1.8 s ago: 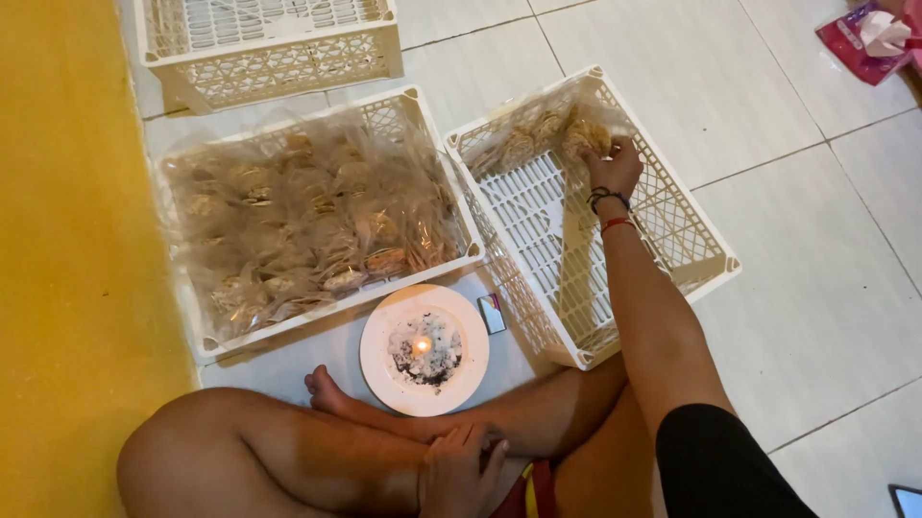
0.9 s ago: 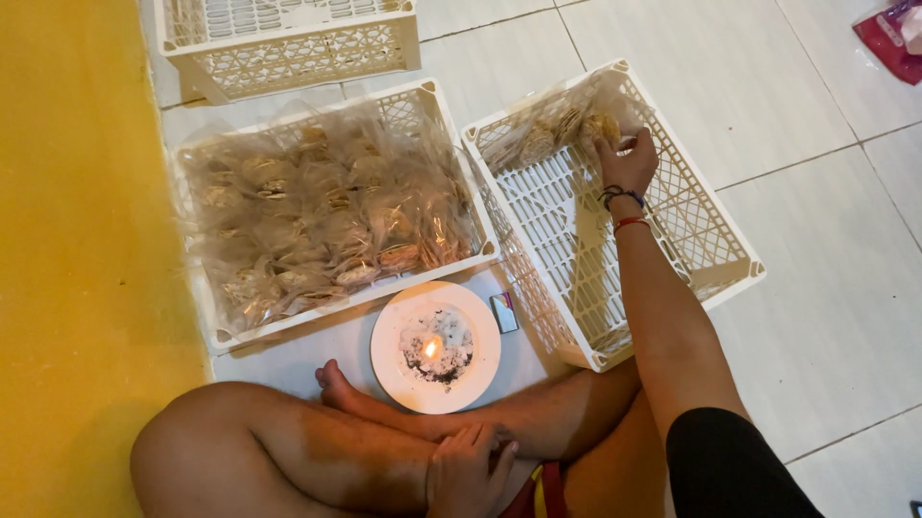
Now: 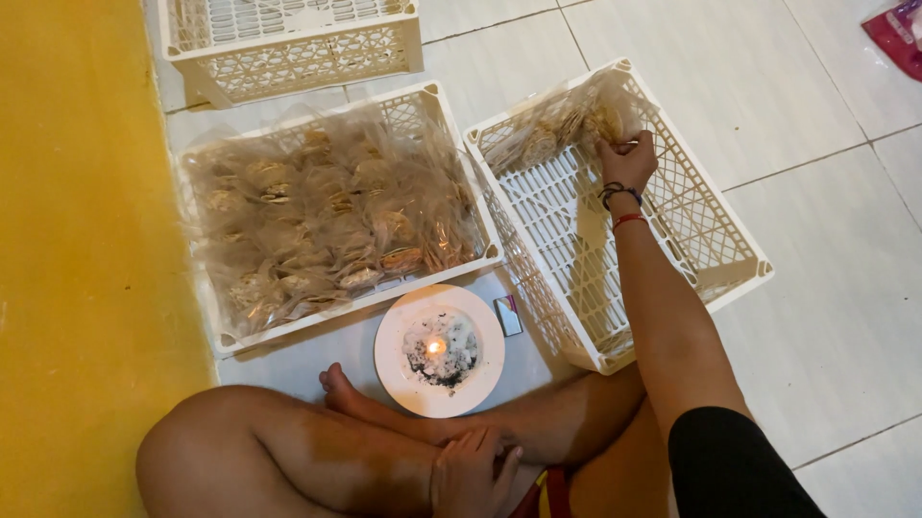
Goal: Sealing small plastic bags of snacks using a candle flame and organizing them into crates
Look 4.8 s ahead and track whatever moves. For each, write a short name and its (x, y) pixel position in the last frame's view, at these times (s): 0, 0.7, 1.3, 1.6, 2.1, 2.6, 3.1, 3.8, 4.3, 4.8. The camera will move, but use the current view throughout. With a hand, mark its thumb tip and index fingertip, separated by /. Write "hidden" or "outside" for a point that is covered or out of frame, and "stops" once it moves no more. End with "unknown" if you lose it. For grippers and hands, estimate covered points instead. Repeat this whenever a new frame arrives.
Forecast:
white plastic crate: (617, 220) (617, 219) (615, 234) (607, 239) stops
clear bag of round crackers: (611, 121) (604, 122) (616, 134) (612, 145) stops
left hand: (515, 455)/(506, 446) (517, 458)/(508, 450) (565, 398)/(573, 350) (566, 386)/(570, 359) (567, 385)/(566, 361) (567, 382)/(568, 358) (568, 388)/(568, 357) (573, 395)/(567, 358) outside/(512, 493) (297, 346)/(294, 325)
right hand: (600, 141)/(622, 141) (594, 164)/(605, 142) (597, 174)/(609, 159) (602, 166)/(617, 165) (598, 154)/(620, 171) (571, 175)/(563, 150) (526, 181)/(512, 171) (538, 168)/(541, 158) (510, 208)/(504, 199) (482, 169)/(494, 153)

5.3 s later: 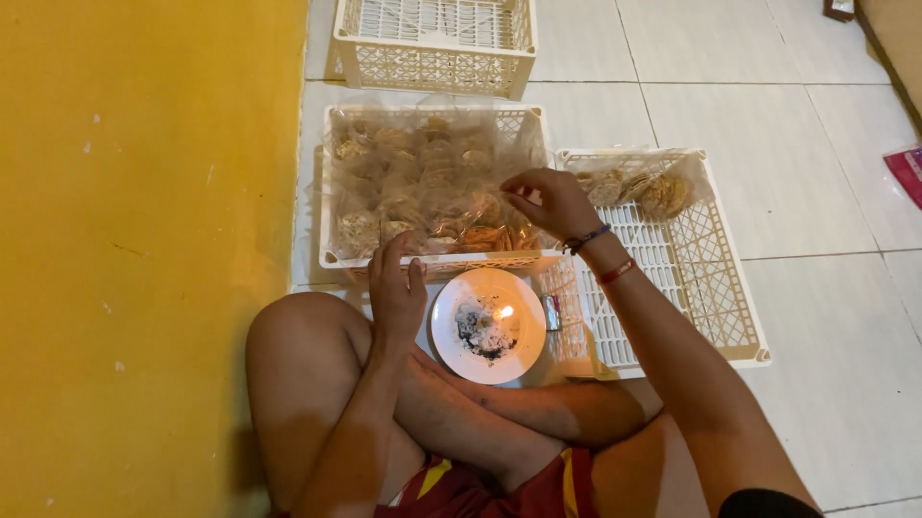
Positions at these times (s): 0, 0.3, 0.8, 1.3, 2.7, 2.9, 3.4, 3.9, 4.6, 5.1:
clear bag of round crackers: hidden hidden (406, 253) (409, 271) (496, 427) (499, 431) (498, 445) (499, 450) (492, 437) (490, 441)
left hand: (415, 261)/(412, 232) (392, 263)/(377, 237) (398, 274)/(387, 249) (379, 274)/(371, 261) (488, 383)/(495, 364) (486, 386)/(489, 377) (486, 386)/(499, 378) (478, 383)/(496, 377) (466, 375)/(479, 374) (483, 378)/(482, 385)
right hand: (510, 198)/(507, 187) (461, 223)/(458, 208) (435, 255)/(444, 248) (629, 257)/(624, 232) (516, 386)/(514, 389) (520, 382)/(516, 368) (524, 391)/(512, 373) (531, 391)/(512, 366) (524, 386)/(508, 376) (518, 386)/(508, 387)

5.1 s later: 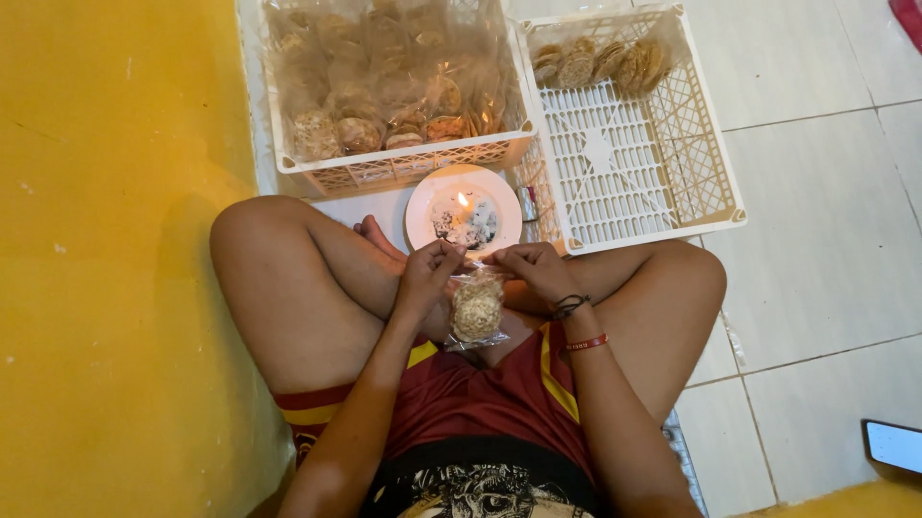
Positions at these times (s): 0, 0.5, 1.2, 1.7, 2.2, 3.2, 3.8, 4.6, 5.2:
clear bag of round crackers: (477, 307) (481, 303) (483, 293) (482, 295) (485, 291) (491, 288) (489, 286) (490, 281) (484, 272)
left hand: (464, 248)/(465, 257) (470, 251)/(463, 230) (473, 252)/(479, 240) (466, 239)/(476, 243) (458, 236)/(465, 251) (459, 231)/(464, 243) (458, 232)/(459, 232) (449, 238)/(454, 240) (438, 250)/(444, 257)
right hand: (500, 254)/(492, 258) (505, 251)/(506, 214) (509, 248)/(503, 235) (515, 240)/(510, 240) (513, 233)/(510, 235) (513, 228)/(512, 231) (509, 229)/(509, 228) (501, 223)/(499, 226) (480, 221)/(480, 221)

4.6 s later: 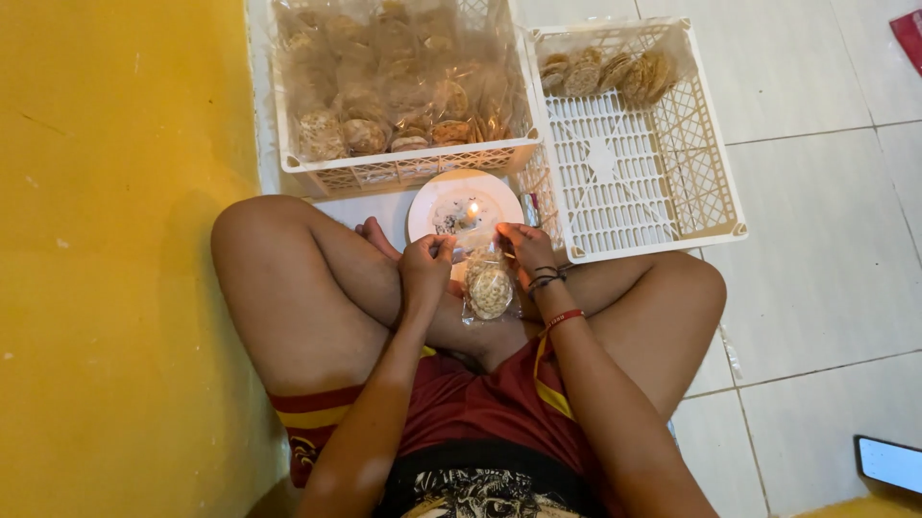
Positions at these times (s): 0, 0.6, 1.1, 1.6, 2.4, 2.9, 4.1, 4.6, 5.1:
clear bag of round crackers: (488, 283) (483, 274) (485, 272) (486, 266) (486, 263) (491, 255) (505, 288) (489, 307) (496, 310)
left hand: (449, 239)/(453, 241) (438, 250)/(443, 257) (437, 250)/(439, 260) (440, 247)/(444, 255) (442, 252)/(443, 259) (445, 243)/(446, 249) (462, 280)/(460, 279) (463, 267)/(471, 269) (477, 274)/(490, 268)
right hand: (500, 226)/(498, 229) (480, 224)/(480, 224) (484, 224)/(483, 226) (480, 215)/(480, 215) (477, 211)/(478, 214) (484, 204)/(483, 206) (518, 238)/(516, 235) (515, 262)/(514, 261) (522, 263)/(515, 260)

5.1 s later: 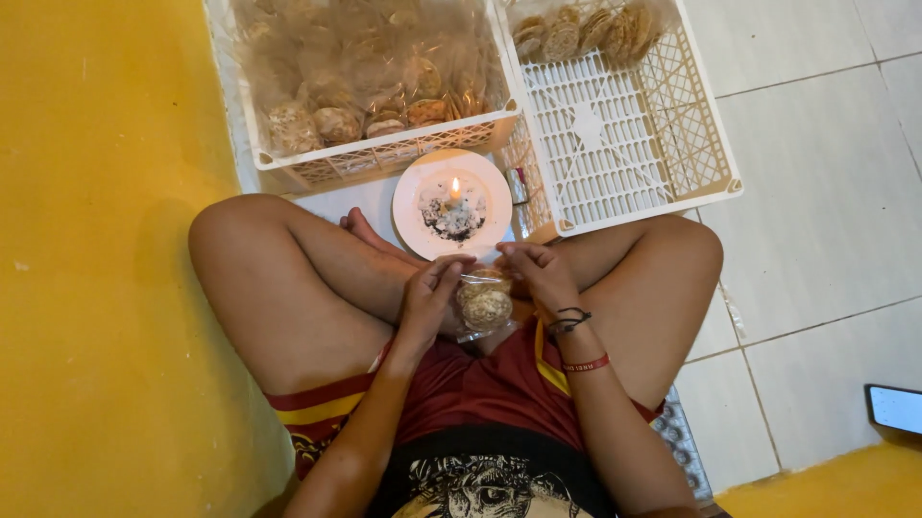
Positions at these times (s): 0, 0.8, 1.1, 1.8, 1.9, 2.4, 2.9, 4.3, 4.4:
clear bag of round crackers: (484, 301) (485, 300) (486, 300) (487, 302) (487, 302) (484, 300) (483, 281) (481, 250) (486, 249)
left hand: (461, 266)/(474, 258) (464, 268)/(477, 262) (468, 271)/(479, 266) (471, 274)/(480, 269) (471, 275)/(480, 267) (455, 263)/(473, 260) (457, 235)/(473, 232) (452, 214)/(459, 212) (459, 212)/(464, 211)
right hand: (508, 250)/(501, 247) (509, 247)/(511, 247) (510, 244)/(508, 244) (494, 252)/(491, 259) (496, 250)/(492, 258) (501, 242)/(490, 239) (489, 225)/(489, 217) (501, 202)/(501, 206) (507, 199)/(506, 204)

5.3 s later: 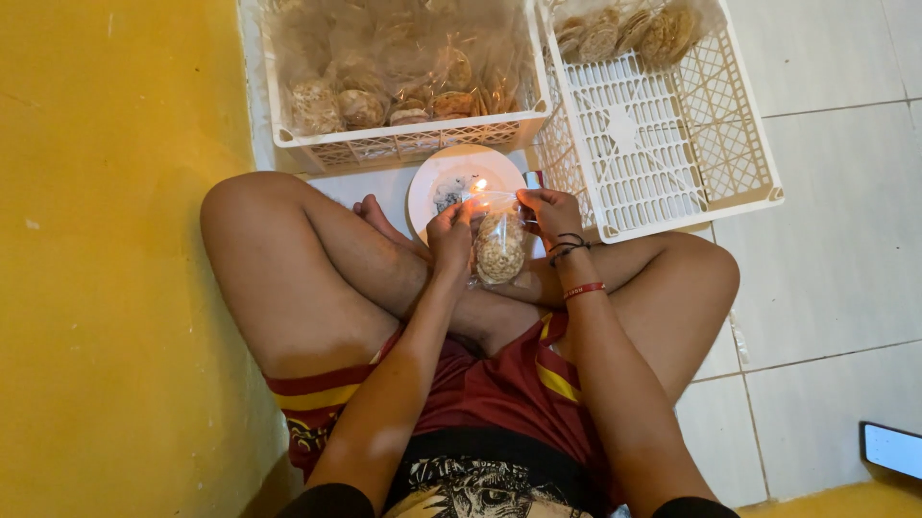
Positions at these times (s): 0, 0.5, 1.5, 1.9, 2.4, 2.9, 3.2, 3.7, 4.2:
clear bag of round crackers: (498, 242) (481, 243) (497, 241) (480, 244) (475, 243) (494, 262) (514, 276) stops
left hand: (469, 202)/(476, 203) (443, 203)/(451, 204) (469, 201)/(478, 202) (446, 204)/(456, 206) (440, 206)/(446, 205) (462, 235)/(476, 229) (487, 247)/(503, 245) (493, 238)/(506, 234) (505, 245)/(518, 244)
right hand: (520, 193)/(518, 198) (498, 192)/(496, 199) (521, 192)/(522, 198) (501, 191)/(501, 198) (492, 193)/(492, 198) (532, 235)/(528, 224) (574, 235)/(548, 220) (547, 237)/(546, 239) (536, 248)/(539, 223)

